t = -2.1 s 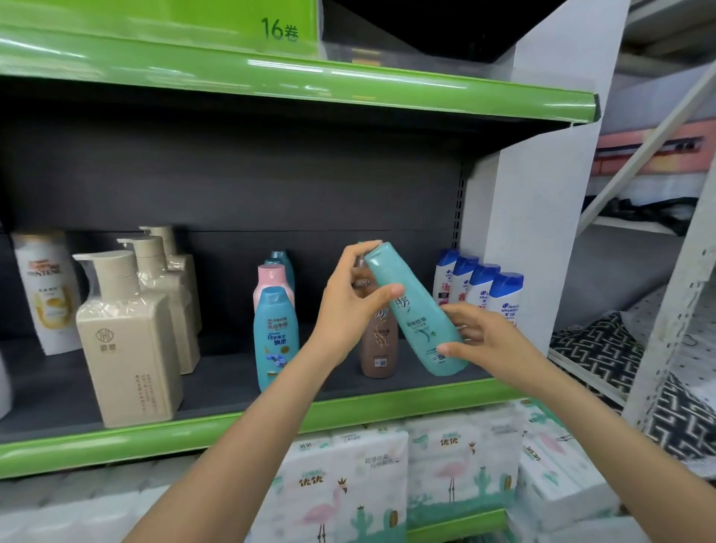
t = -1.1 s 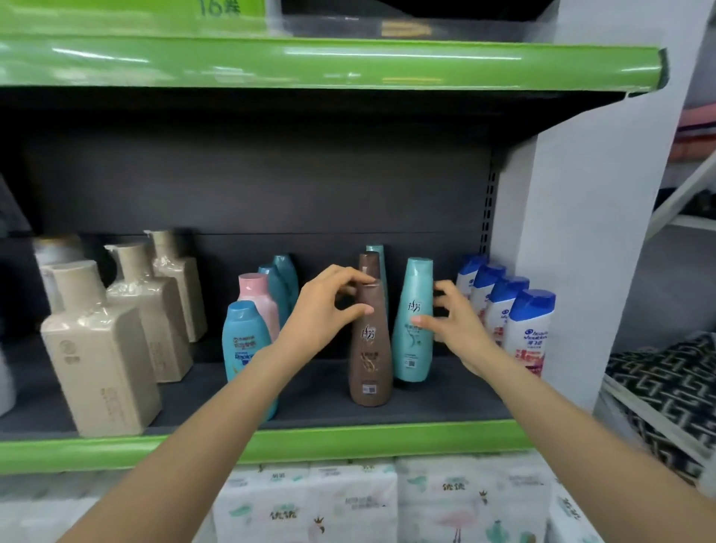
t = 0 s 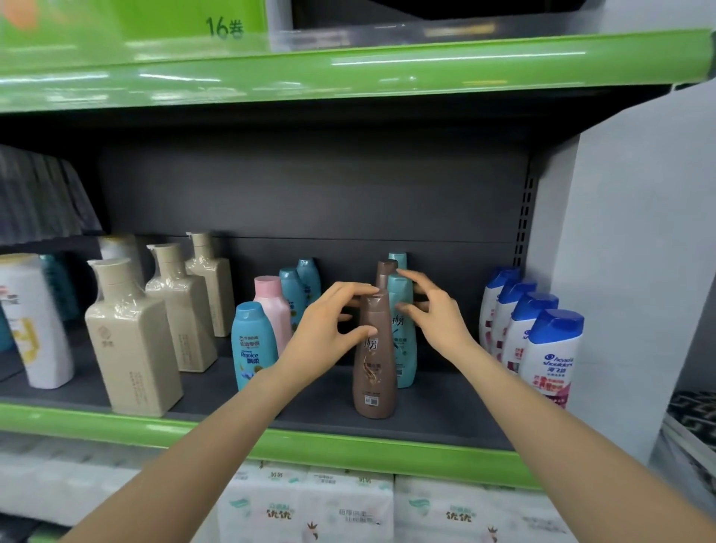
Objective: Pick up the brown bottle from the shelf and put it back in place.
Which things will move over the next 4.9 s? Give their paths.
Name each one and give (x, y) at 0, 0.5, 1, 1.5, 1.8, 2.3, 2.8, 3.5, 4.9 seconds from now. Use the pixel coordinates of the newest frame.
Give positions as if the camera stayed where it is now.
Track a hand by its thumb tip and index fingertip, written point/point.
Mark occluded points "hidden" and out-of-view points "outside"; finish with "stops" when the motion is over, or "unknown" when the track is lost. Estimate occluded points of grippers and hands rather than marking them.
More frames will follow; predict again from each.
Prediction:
cyan shampoo bottle: (404, 333) (393, 310) stops
brown shampoo bottle: (385, 274) (385, 274) (403, 289) (423, 304) (441, 313) (473, 372) (440, 397) (260, 418) (332, 391)
left hand: (376, 328)/(379, 290) (381, 270)/(389, 263) (391, 280)/(394, 272) (393, 280)/(397, 272) (385, 252)/(388, 249) (460, 316)/(460, 297) (428, 438)/(417, 403) (249, 440)/(273, 367) (314, 346)/(320, 323)
right hand: (398, 303)/(396, 267) (424, 263)/(414, 249) (396, 272)/(394, 264) (420, 261)/(417, 255) (443, 259)/(438, 253) (500, 276)/(495, 271) (531, 321)/(523, 301) (389, 387)/(397, 373) (386, 335)/(398, 288)

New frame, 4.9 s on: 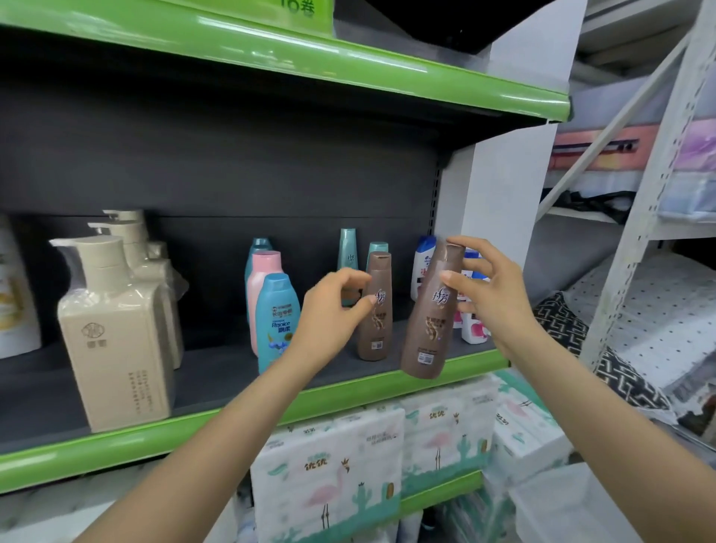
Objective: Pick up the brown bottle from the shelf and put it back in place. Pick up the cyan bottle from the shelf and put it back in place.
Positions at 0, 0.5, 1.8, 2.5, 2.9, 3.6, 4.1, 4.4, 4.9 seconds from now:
brown shampoo bottle: (433, 312) (416, 288) (352, 244) (349, 244) (351, 259) stops
cyan shampoo bottle: (348, 255) (348, 255) (348, 255) (348, 255) (359, 248) (390, 262) (437, 270) (434, 309) (409, 328)
left hand: (374, 295)/(373, 277) (387, 301)/(391, 247) (391, 292)/(389, 244) (378, 239)/(363, 224) (376, 234)/(359, 229) (370, 230)/(358, 226) (411, 224)/(417, 215) (438, 274)/(440, 258) (400, 362)/(394, 322)
right hand: (443, 273)/(447, 240) (420, 261)/(421, 236) (370, 242)/(359, 228) (364, 231)/(351, 222) (361, 232)/(360, 231) (387, 226)/(383, 219) (439, 211)/(435, 205) (450, 238)/(448, 234) (469, 276)/(460, 268)

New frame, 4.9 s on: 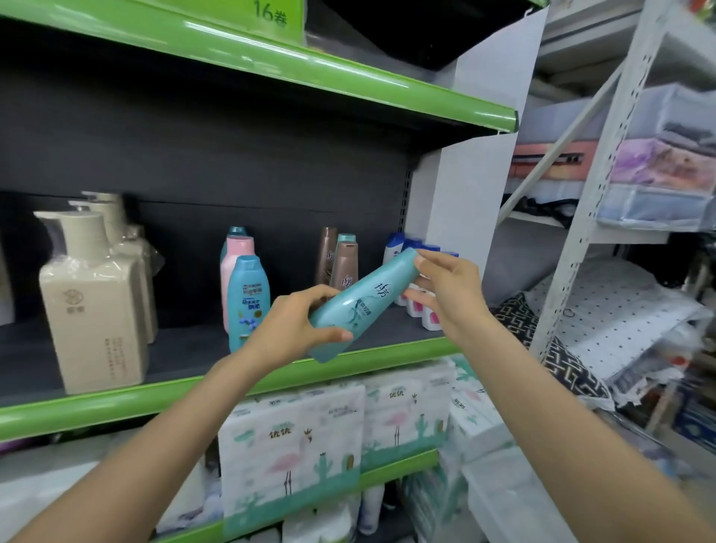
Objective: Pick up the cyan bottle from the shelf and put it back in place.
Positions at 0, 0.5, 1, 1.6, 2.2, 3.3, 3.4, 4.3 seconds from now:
cyan shampoo bottle: (364, 306) (353, 316) (330, 318) (324, 308) (393, 257) (345, 256) (345, 256) (336, 250)
left hand: (353, 333)/(350, 299) (327, 346)/(339, 298) (284, 356)/(303, 309) (293, 332)/(303, 309) (323, 238)/(332, 239) (334, 232)/(332, 224) stops
right hand: (416, 261)/(410, 255) (410, 282)/(401, 286) (395, 309)/(392, 286) (376, 276)/(378, 259) (398, 208)/(399, 195) (343, 228)/(338, 221) (343, 229)/(338, 222) (337, 226)/(328, 217)

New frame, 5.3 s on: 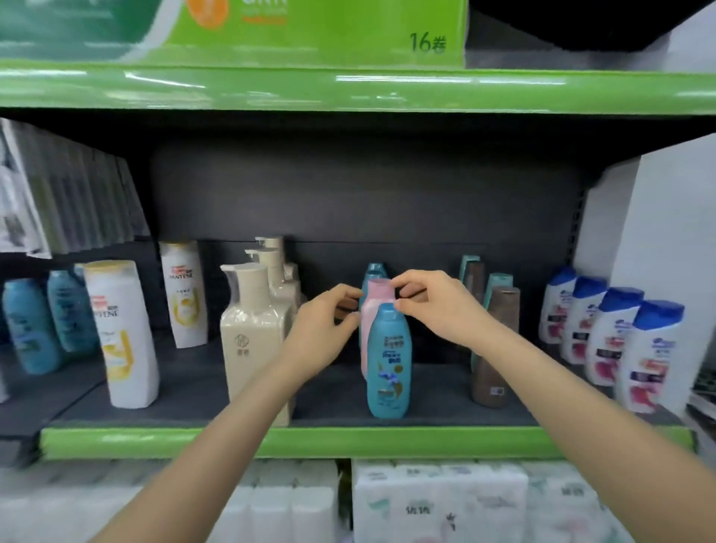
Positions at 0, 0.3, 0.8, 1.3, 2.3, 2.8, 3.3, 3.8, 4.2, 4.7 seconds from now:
pink shampoo bottle: (373, 316) (373, 316) (373, 316) (373, 316) (373, 316) (373, 316) (373, 316) (375, 332) (366, 335) (322, 298)
left hand: (356, 312)/(366, 296) (367, 345)/(378, 319) (365, 396)/(369, 336) (336, 395)/(350, 351) (370, 400)/(364, 367) (392, 352)/(382, 308) (359, 334)/(363, 311) (378, 317)/(380, 282) (361, 325)/(359, 293) (315, 292)/(303, 251)
right hand: (394, 301)/(384, 285) (382, 332)/(381, 308) (419, 319)/(423, 299) (439, 336)/(435, 325) (411, 325)/(412, 289) (400, 326)/(389, 297) (403, 335)/(393, 310) (406, 337)/(395, 310) (407, 336)/(394, 309) (380, 324)/(375, 289)

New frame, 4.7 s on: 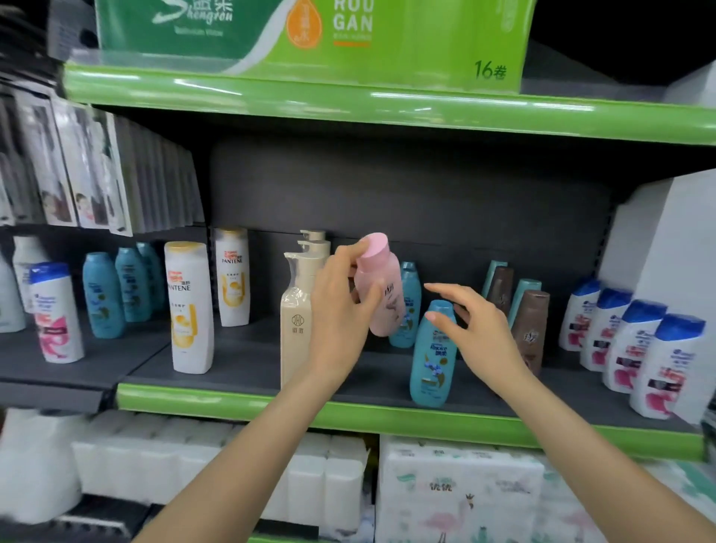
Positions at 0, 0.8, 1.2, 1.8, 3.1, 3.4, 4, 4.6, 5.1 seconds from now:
pink shampoo bottle: (379, 287) (373, 311) (370, 312) (365, 304) (416, 315) stops
blue Rejoice shampoo bottle: (408, 305) (408, 305) (408, 305) (408, 305) (408, 305) (408, 305) (419, 274) (464, 287) (503, 309)
left hand: (376, 281)/(371, 244) (326, 305)/(329, 282) (325, 307)/(323, 292) (370, 295)/(355, 236) (414, 297)/(413, 268) (432, 285)/(429, 275) (441, 296)/(435, 276) (440, 294)/(428, 272) (435, 288)/(440, 271)
right hand: (427, 313)/(424, 282) (431, 317)/(427, 293) (430, 323)/(430, 304) (439, 319)/(439, 291) (452, 312)/(444, 301) (450, 271)/(441, 265) (410, 276)/(406, 267) (444, 251)/(443, 250) (496, 259)/(502, 244)

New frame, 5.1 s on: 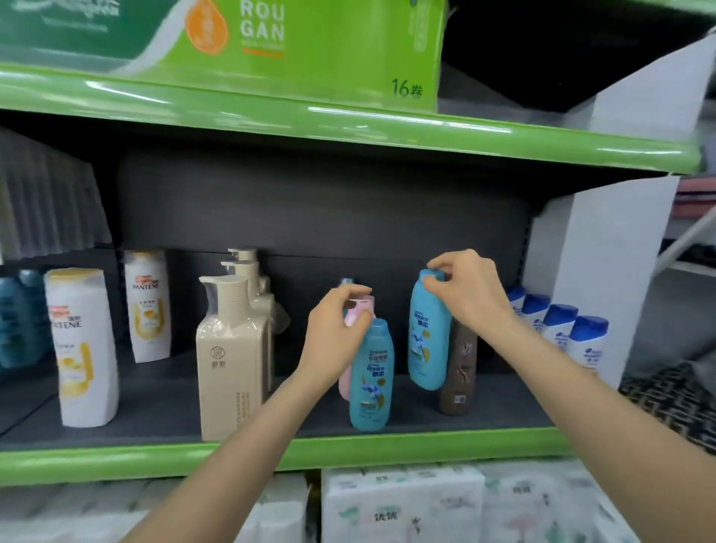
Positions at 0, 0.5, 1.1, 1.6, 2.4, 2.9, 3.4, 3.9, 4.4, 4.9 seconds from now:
blue Rejoice shampoo bottle: (428, 329) (434, 418) outside (376, 540) (321, 506) (269, 514) (348, 405) (422, 314) (385, 311) (367, 315)
left hand: (367, 307)/(372, 289) (425, 454)/(408, 381) outside/(384, 498) outside/(273, 489) outside/(219, 502) outside/(254, 487) (336, 459)/(331, 385) (350, 288)/(351, 279) (360, 296)/(361, 298) (357, 295)/(360, 295)
right hand: (426, 274)/(432, 258) (481, 345)/(478, 343) (591, 529)/(581, 524) (515, 542)/(501, 491) (441, 478)/(438, 431) (346, 441)/(362, 377) (369, 362)/(389, 315) (419, 288)/(418, 256) (381, 293)/(375, 275) (362, 298)/(355, 287)

